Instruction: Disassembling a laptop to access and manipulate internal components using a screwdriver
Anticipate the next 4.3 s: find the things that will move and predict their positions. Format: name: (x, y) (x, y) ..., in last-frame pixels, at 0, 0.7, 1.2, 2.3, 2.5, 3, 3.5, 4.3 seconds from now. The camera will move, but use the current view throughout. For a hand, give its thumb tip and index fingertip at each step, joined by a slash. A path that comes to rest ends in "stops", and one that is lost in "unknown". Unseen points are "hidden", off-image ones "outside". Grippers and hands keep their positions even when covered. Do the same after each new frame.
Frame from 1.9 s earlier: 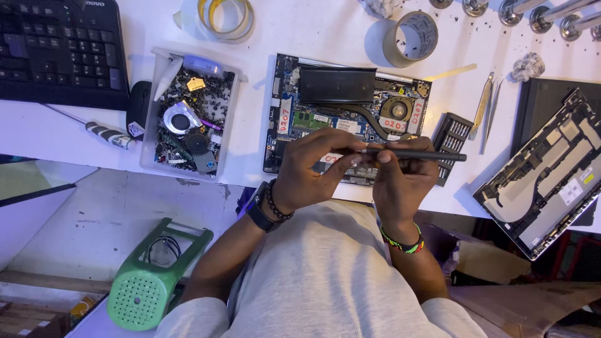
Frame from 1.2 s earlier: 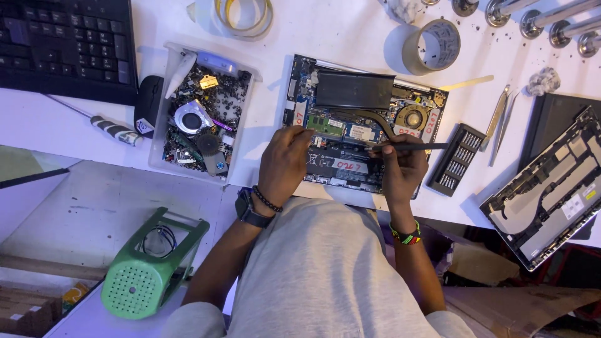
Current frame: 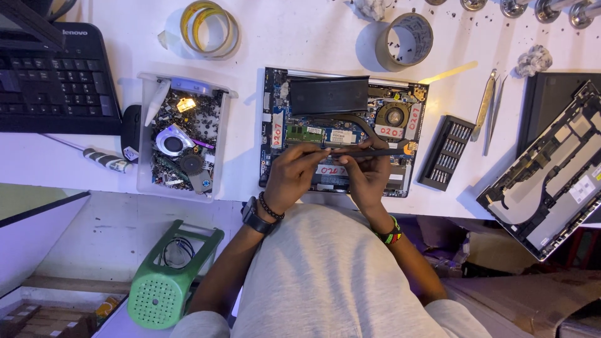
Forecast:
black precision screwdriver: (368, 152) (376, 157) (370, 155) (343, 137) (342, 137) (343, 137) (341, 139) (342, 146)
right hand: (342, 156)/(359, 146) (348, 157)/(366, 152) (349, 157)/(365, 153) (330, 151)/(336, 142) (332, 149)/(336, 141) (331, 147)/(333, 139) (330, 149)/(331, 142) (330, 151)/(330, 145)

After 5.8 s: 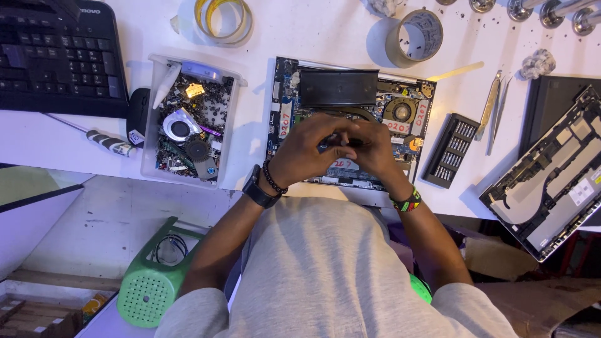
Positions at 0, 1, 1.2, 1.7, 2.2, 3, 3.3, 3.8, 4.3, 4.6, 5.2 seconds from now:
black precision screwdriver: (342, 140) (342, 134) hidden hidden hidden (342, 143) (368, 142) (408, 140) (445, 138) (461, 130) (441, 109)
left hand: (354, 149)/(357, 129) (331, 126)/(356, 123) (344, 132)/(358, 128) (340, 136)/(356, 137) (347, 149)/(352, 137) (347, 148)/(354, 131) (338, 135)/(342, 134) (333, 133)/(346, 138) (347, 161)/(348, 143) (348, 169)/(338, 149) (353, 127)/(346, 118)
right hand: (333, 147)/(343, 145) (339, 142)/(341, 139) (333, 143)/(344, 145) (340, 142)/(336, 142) (342, 144)/(347, 149) (340, 150)/(335, 145) (336, 145)/(333, 139) (337, 144)/(336, 143) (429, 152)/(438, 147) (448, 133)/(465, 129) (474, 143)/(481, 137)

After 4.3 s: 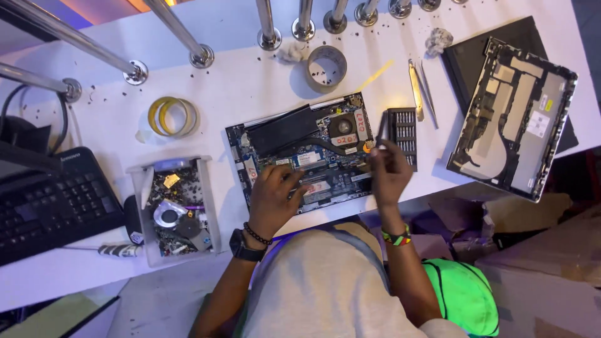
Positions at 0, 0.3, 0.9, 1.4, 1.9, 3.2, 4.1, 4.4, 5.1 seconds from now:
black precision screwdriver: (379, 134) (392, 122) (371, 111) stops
black rectangular case lid: (282, 130) (282, 130) (282, 130) (283, 104) (271, 88) (264, 90) stops
silver laptop bottom cover: (513, 119) (513, 119) (513, 119) (513, 119) (513, 119) (552, 134) (436, 130) (311, 154) (311, 166)
left hand: (308, 186)/(303, 172) (315, 192)/(301, 179) (303, 157)/(294, 152) (292, 120)/(271, 89) (280, 105)/(263, 65) (261, 163)/(257, 149) (265, 172)/(258, 155) (270, 181)/(265, 167) (268, 177)/(261, 163)
right hand: (373, 151)/(380, 143) (384, 128)/(397, 119) (408, 128)/(413, 120) (466, 153)/(470, 147) (568, 184)/(582, 188) (568, 184)/(560, 164) (477, 155)/(486, 155) (395, 188)/(363, 181) (363, 194)/(345, 184)

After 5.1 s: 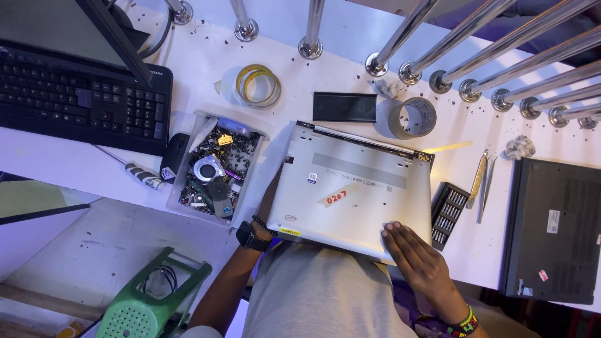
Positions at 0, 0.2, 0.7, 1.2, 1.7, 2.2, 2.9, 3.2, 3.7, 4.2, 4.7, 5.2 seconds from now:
silver laptop bottom cover: (350, 192) (352, 187) (354, 186) (352, 182) (354, 182) (358, 182) (355, 185) (354, 186) (352, 182) stops
left hand: (306, 179)/(307, 163) (292, 183)/(292, 168) (290, 186)/(289, 170) (293, 186)/(291, 168) (292, 189)/(289, 169) (311, 201)/(305, 172) (282, 220)/(273, 204) (323, 150)/(311, 118) (298, 143)/(306, 119) (306, 139)/(306, 118) (304, 129)/(304, 121) (296, 123)/(300, 122)
right hand: (396, 249)/(385, 232) (405, 239)/(385, 222) (385, 246)/(401, 205) (383, 248)/(394, 213) (382, 243)/(395, 211) (386, 236)/(391, 211) (381, 242)/(386, 214) (387, 247)/(383, 212) (388, 245)/(384, 212) (401, 185)/(422, 161) (395, 184)/(418, 149) (409, 193)/(413, 147)

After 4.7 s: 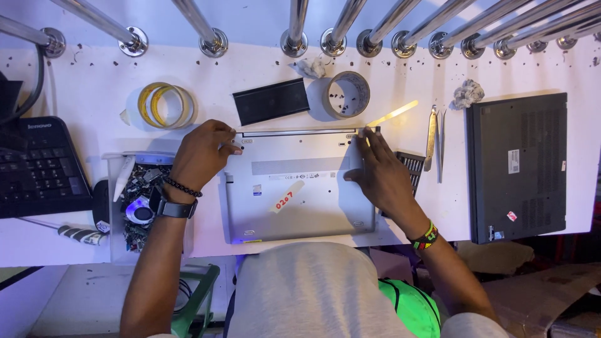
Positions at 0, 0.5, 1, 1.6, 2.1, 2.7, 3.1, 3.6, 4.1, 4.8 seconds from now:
left hand: (236, 147)/(235, 137) (230, 140)/(235, 136) (231, 139)/(244, 134) (245, 181)/(243, 144) (247, 184)/(243, 146) (244, 192)/(250, 153) (243, 205)/(260, 154) (271, 177)/(298, 153) (290, 224)/(298, 155) (300, 220)/(309, 155)
right hand: (346, 177)/(359, 136) (365, 179)/(356, 132) (358, 185)/(356, 134) (358, 204)/(352, 138) (361, 202)/(343, 141) (354, 211)/(330, 157) (365, 209)/(316, 159) (353, 202)/(316, 154) (353, 204)/(312, 152) (366, 222)/(343, 158)

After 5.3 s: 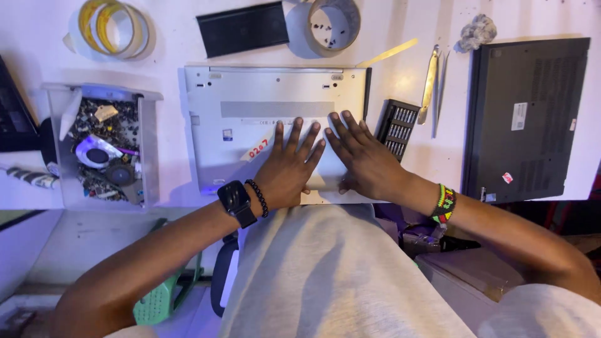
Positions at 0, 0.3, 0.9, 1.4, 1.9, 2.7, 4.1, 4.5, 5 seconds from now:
silver laptop bottom cover: (277, 133) (279, 132) (280, 128) (269, 129) (269, 137) (236, 212) (300, 238) (279, 260) (285, 248)
silver laptop body: (277, 133) (277, 133) (277, 133) (277, 133) (277, 133) (242, 211) (291, 232) (277, 248) (278, 250)
left hand: (305, 194)/(322, 142) (311, 181)/(326, 139) (281, 193)/(282, 183) (261, 203)/(263, 189) (211, 202)/(223, 190) (212, 322)/(230, 314) (317, 320)/(349, 323) (287, 314)/(335, 316) (301, 318)/(331, 302)
right hand: (342, 192)/(326, 131) (341, 191)/(326, 136) (341, 196)/(323, 141) (302, 204)/(304, 161) (316, 203)/(311, 169) (264, 277)/(262, 251) (348, 327)/(344, 271) outside/(368, 274) (361, 314)/(355, 271)

